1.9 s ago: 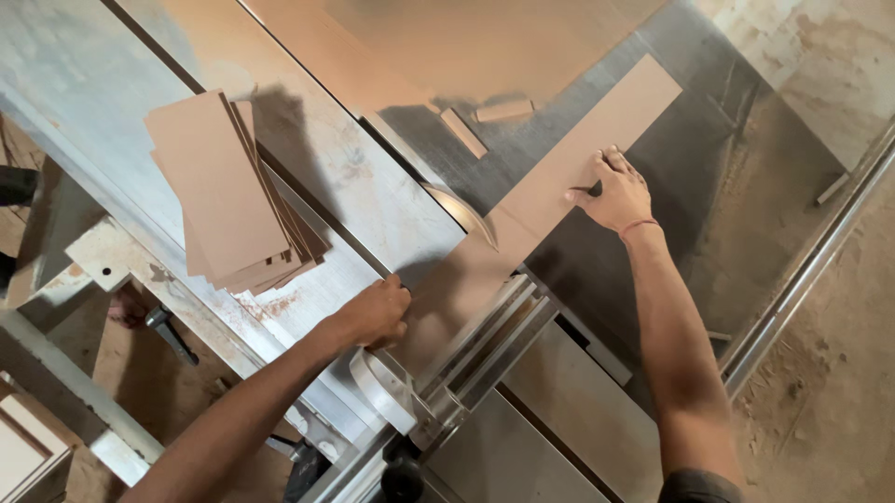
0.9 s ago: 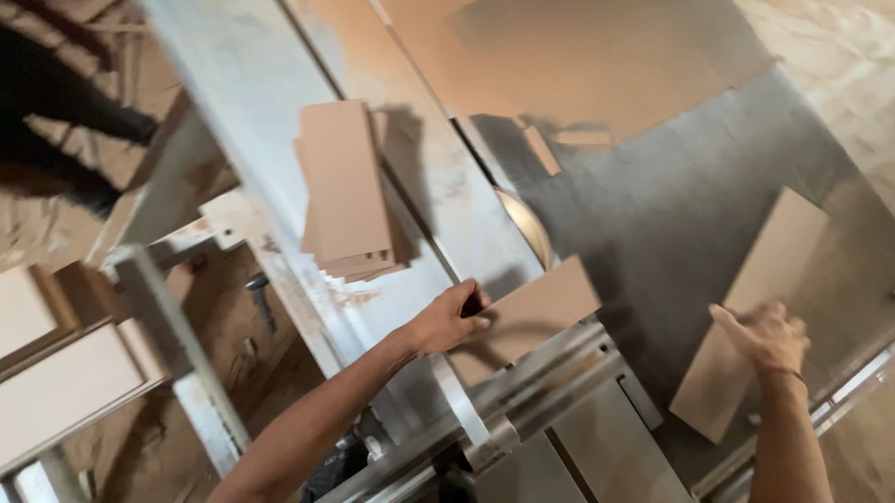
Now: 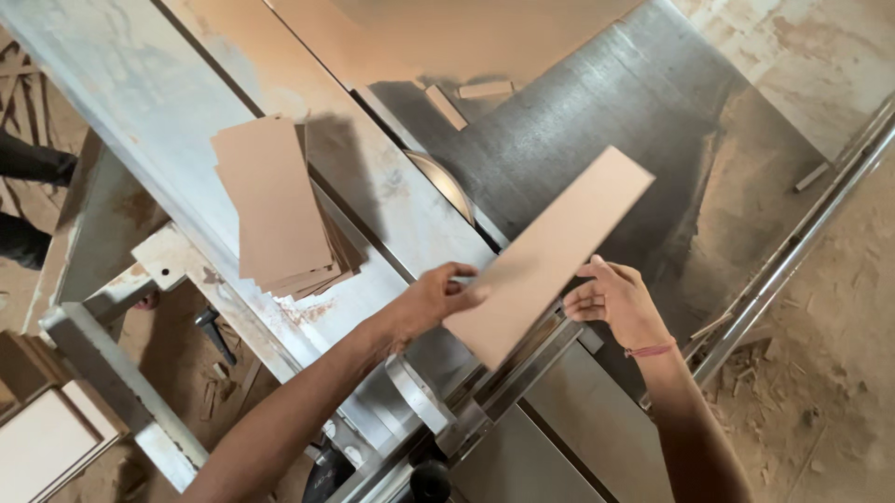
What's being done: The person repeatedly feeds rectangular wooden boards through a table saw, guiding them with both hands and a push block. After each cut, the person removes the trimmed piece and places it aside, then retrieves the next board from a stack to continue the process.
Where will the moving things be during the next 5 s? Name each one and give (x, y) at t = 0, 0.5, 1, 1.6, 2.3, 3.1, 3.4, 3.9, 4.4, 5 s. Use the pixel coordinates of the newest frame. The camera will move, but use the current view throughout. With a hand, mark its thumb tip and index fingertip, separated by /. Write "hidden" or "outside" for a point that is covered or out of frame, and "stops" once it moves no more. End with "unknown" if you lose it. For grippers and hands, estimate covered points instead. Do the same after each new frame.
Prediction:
brown MDF strip: (548, 256) (517, 266) (518, 258) (572, 202) (622, 263) (536, 255) (477, 300) (480, 304) (476, 314) (464, 315)
short brown MDF piece: hidden hidden hidden (468, 307) (434, 248) (266, 202) stops
left hand: (468, 291)/(468, 273) (433, 322)/(435, 304) (427, 322)/(430, 309) (427, 325)/(428, 310) (380, 276)/(371, 251) (424, 290)/(425, 276) (454, 310)/(448, 288) (440, 325)/(442, 298) (438, 323)/(428, 316) (440, 324)/(438, 296)
right hand: (603, 258)/(587, 268) (597, 208)/(613, 176) (577, 223)/(589, 181) (592, 213)/(614, 166) (619, 211)/(671, 205) (584, 239)/(593, 220) (590, 270)/(591, 261) (509, 378)/(507, 369) (484, 389)/(474, 367) (485, 390)/(471, 373)

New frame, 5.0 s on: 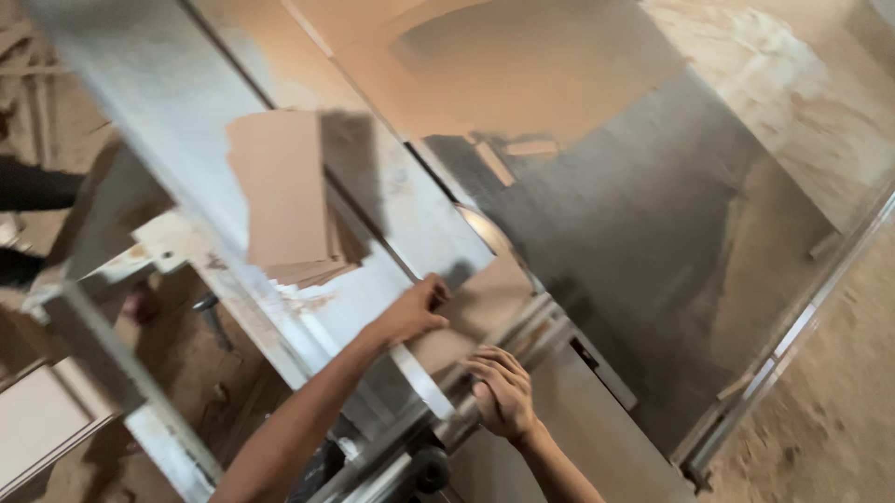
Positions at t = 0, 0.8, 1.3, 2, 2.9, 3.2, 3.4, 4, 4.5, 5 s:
brown MDF strip: (470, 310) (343, 168) (343, 168) hidden hidden hidden hidden hidden hidden hidden
long brown MDF strip: hidden outside outside (326, 393) (382, 378) (370, 398) (360, 398) (359, 329) (649, 278) (626, 211)
left hand: (444, 319)/(446, 293) (294, 175)/(256, 147) (112, 337)/(75, 272) (361, 388)/(361, 339) (386, 395)/(380, 349) (316, 411)/(289, 400) (288, 420)/(264, 434) (302, 142)/(277, 96) (502, 407)/(499, 356) (466, 310)/(470, 285)
right hand: (480, 380)/(469, 361) (526, 351)/(518, 338) (520, 361)/(521, 333) (442, 470)/(437, 428) (446, 340)/(464, 333) (446, 339)/(462, 337) (448, 333)/(446, 327) (478, 412)/(483, 364) (582, 340)/(582, 331) (687, 225)/(692, 226)

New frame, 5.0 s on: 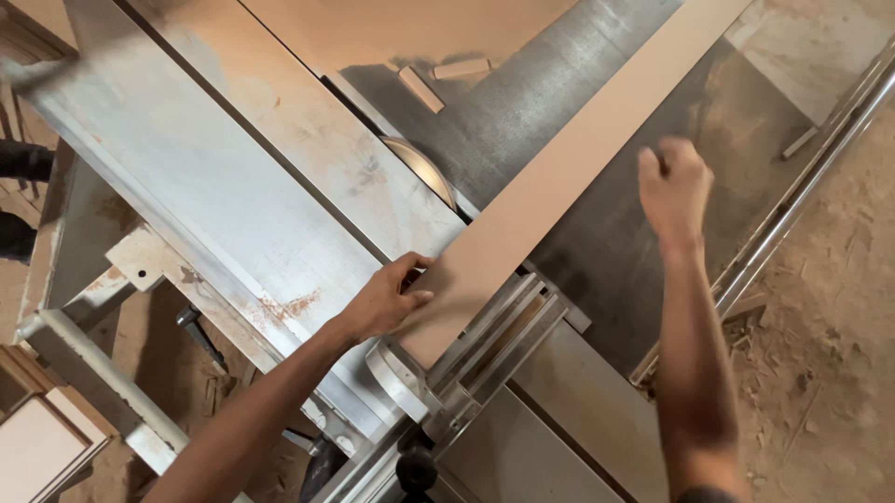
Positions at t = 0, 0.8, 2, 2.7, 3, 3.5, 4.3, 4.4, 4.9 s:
long brown MDF strip: (576, 161) (554, 164) (647, 121) (615, 129) (542, 149) (554, 152) (606, 96) (610, 100) (629, 137)
short brown MDF piece: hidden hidden (451, 298) (253, 222) stops
sliding saw table with aluminium fence: (361, 265) (357, 266) (348, 283) (344, 268) (344, 268) (353, 262) (350, 262) (349, 265) (335, 274)
left hand: (431, 293)/(431, 264) (406, 309)/(418, 281) (420, 305)/(411, 287) (338, 242)/(332, 225) (411, 286)/(413, 260) (390, 307)/(409, 279) (404, 310)/(410, 293) (403, 308)/(410, 291) (393, 295)/(392, 271)
right hand: (646, 154)/(652, 154) (564, 168)/(597, 121) (625, 169)/(661, 160) (625, 181)/(617, 193) (603, 145)/(605, 157) (565, 174)/(585, 136) (569, 168)/(588, 132) (579, 168)/(595, 132) (593, 192)/(643, 177)

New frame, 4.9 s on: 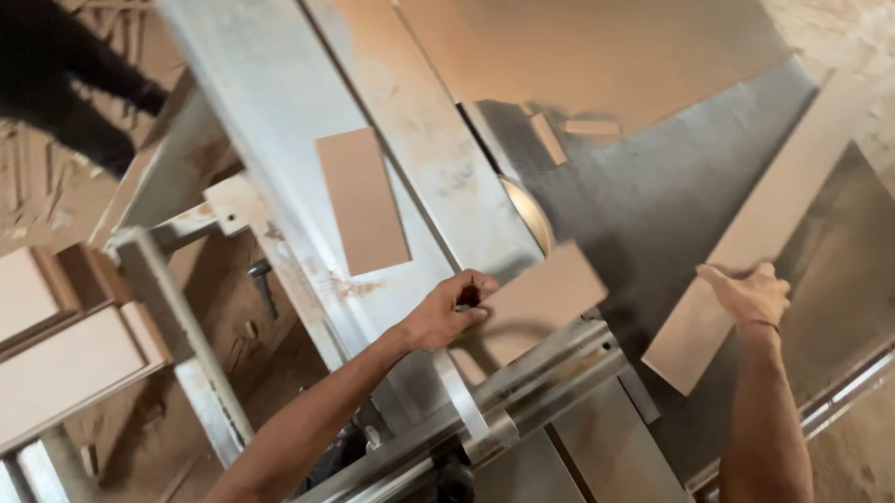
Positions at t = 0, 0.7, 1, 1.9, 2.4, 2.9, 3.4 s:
long brown MDF strip: (759, 232) (701, 244) (650, 247) (635, 247) (689, 208) (747, 294) (753, 284)
short brown MDF piece: (531, 307) (371, 193) (371, 193) (371, 193) (371, 193) (371, 193) hidden
short brown MDF piece: hidden hidden hidden hidden (516, 315) (521, 323) (363, 197)
left hand: (481, 312)/(486, 288) (479, 266)/(484, 257) (491, 309)/(506, 279) (471, 314)/(478, 305) (469, 313)/(475, 306) (488, 320)/(487, 301) (340, 221)/(327, 197)
right hand: (701, 273)/(759, 276) (689, 288)/(676, 295) (726, 251)/(729, 254) (656, 248)/(689, 211) (666, 242)/(699, 205) (706, 286)/(766, 286) (767, 294)/(762, 302)

